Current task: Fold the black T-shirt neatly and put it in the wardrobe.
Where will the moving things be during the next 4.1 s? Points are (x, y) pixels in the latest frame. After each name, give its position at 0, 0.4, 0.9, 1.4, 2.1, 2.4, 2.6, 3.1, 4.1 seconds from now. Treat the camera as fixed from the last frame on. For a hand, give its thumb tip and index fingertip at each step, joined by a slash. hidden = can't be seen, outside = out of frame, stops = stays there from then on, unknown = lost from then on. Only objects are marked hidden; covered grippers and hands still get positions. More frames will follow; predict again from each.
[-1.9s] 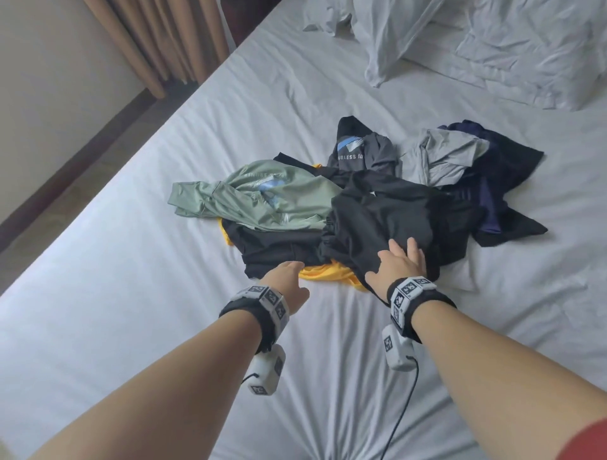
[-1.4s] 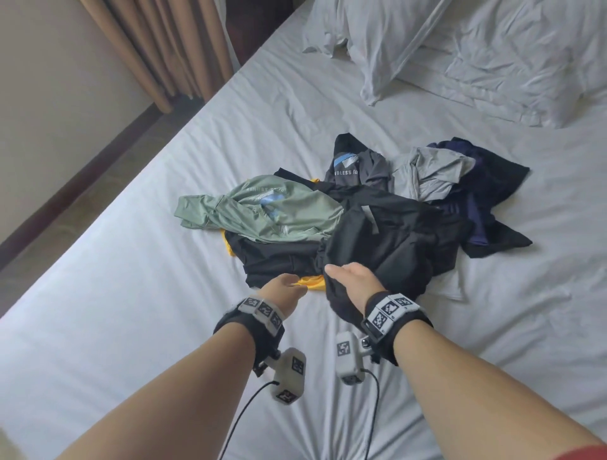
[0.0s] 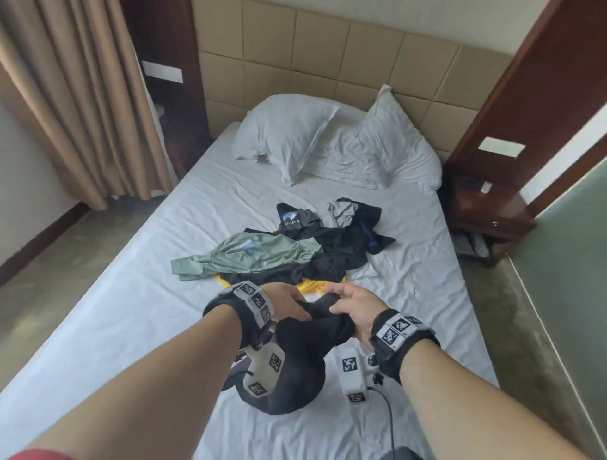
black T-shirt: (299, 356) (342, 397) (431, 409) (418, 369) (342, 417) (345, 420) (355, 414) (366, 410) (385, 367)
left hand: (310, 318)/(306, 308) (342, 364)/(325, 360) (448, 378)/(433, 373) (429, 307)/(418, 310) outside outside outside (308, 429)/(302, 442) (306, 324)/(308, 325)
right hand: (333, 314)/(321, 295) (378, 375)/(363, 347) (456, 385)/(448, 363) (471, 361)/(469, 366) (391, 410)/(395, 420) (405, 377)/(405, 386) (431, 376)/(431, 388) (448, 410)/(451, 410) (492, 330)/(486, 340)

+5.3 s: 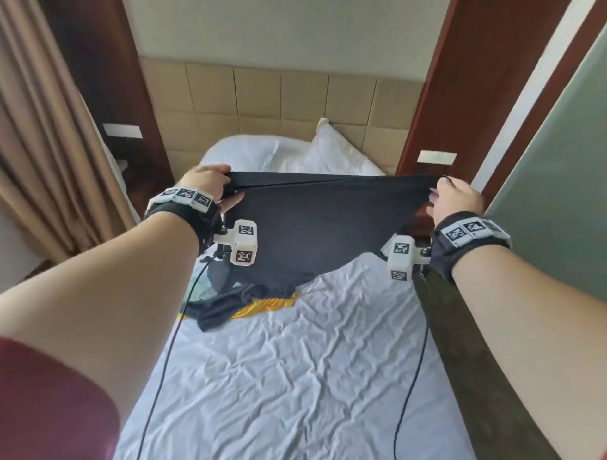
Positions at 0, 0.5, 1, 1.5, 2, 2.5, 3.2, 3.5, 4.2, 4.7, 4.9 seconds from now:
black T-shirt: hidden (306, 337) (304, 360) (306, 356) (306, 377) (301, 408) (298, 407) (308, 419) (308, 419) (308, 419) (295, 392)

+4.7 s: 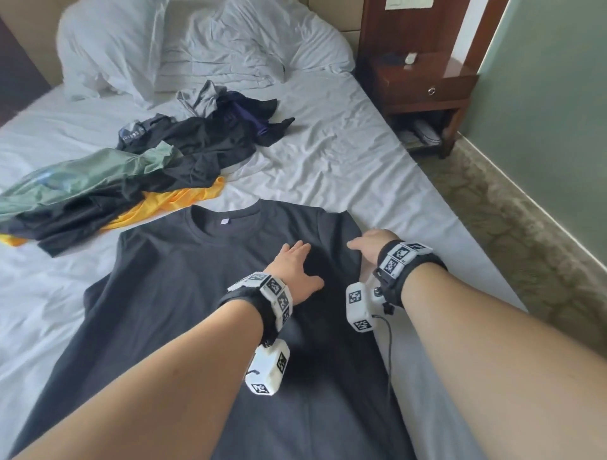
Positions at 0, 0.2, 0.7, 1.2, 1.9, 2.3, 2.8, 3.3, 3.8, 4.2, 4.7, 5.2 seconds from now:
black T-shirt: (228, 318) (226, 314) (233, 312) (217, 320) (221, 321) (213, 321) (183, 339) (159, 349) (200, 345) (208, 338) (225, 333) (238, 338)
left hand: (319, 278)/(306, 241) (335, 268)/(312, 233) (359, 288)/(324, 239) (290, 259)/(283, 263) (281, 262)/(289, 260) (261, 251)/(264, 253) (61, 298)/(63, 308) (31, 292)/(21, 292) (48, 294)/(47, 298) outside (56, 248)/(66, 261) (89, 329)/(55, 349)
right hand: (351, 239)/(358, 244) (376, 229)/(379, 236) (375, 254)/(378, 255) (323, 281)/(320, 257) (331, 282)/(311, 235) (306, 271)/(287, 230) (162, 289)/(163, 259) (77, 297)/(114, 255) (85, 298)/(113, 257) (68, 324)/(108, 257) (126, 250)/(135, 252) (89, 346)/(134, 275)

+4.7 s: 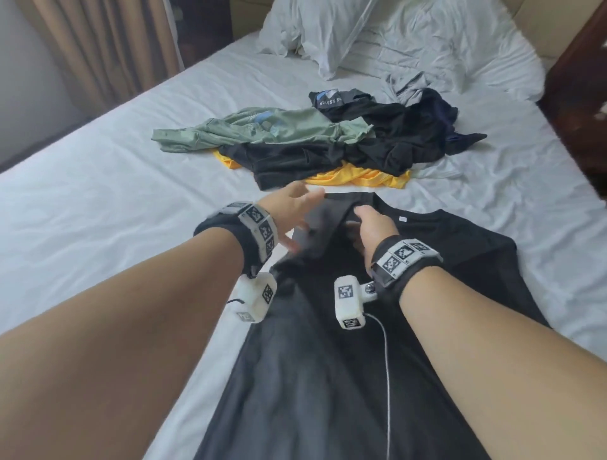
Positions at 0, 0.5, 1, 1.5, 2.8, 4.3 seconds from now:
black T-shirt: (365, 318) (358, 325) (362, 327) (362, 327) (380, 348) (379, 318)
left hand: (321, 191)/(312, 204) (293, 268)/(267, 273) unknown
right hand: (351, 213)/(346, 216) (301, 285)/(329, 235) (344, 288)/(358, 249) outside outside outside

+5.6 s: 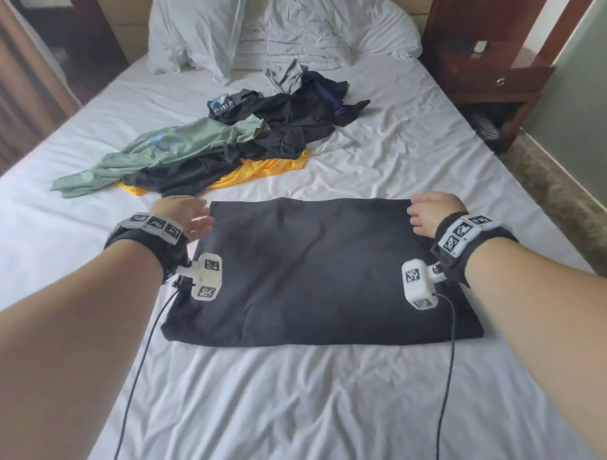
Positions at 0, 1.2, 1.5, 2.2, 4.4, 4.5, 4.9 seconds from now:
black T-shirt: (318, 270) (321, 257) (320, 252) (397, 432) (342, 386) stops
left hand: (205, 205)/(208, 204) (213, 303)/(221, 282) (204, 296)/(215, 277) (38, 276)/(55, 240) unknown
right hand: (408, 210)/(411, 201) (424, 306)/(412, 285) (440, 292)/(423, 288) outside (492, 420)/(516, 381) (494, 421)/(520, 381) (512, 435)/(517, 424)

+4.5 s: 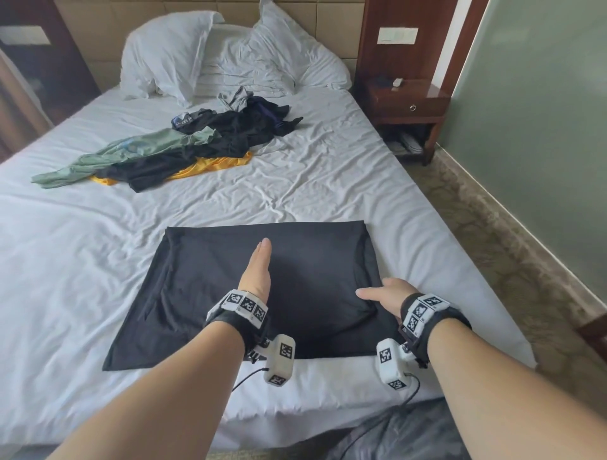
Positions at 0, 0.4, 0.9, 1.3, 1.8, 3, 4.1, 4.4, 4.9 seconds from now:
black T-shirt: (261, 292) (258, 292) (237, 291) (206, 288) (199, 295) (221, 309) (251, 229) (301, 298) (304, 323)
right hand: (352, 293)/(383, 282) (361, 299)/(368, 295) (264, 238)/(269, 238) (177, 293)/(177, 287) (206, 290)/(203, 288) (174, 234)/(178, 223) (346, 174)/(351, 172) (393, 227)/(403, 226) (346, 252)/(365, 256)

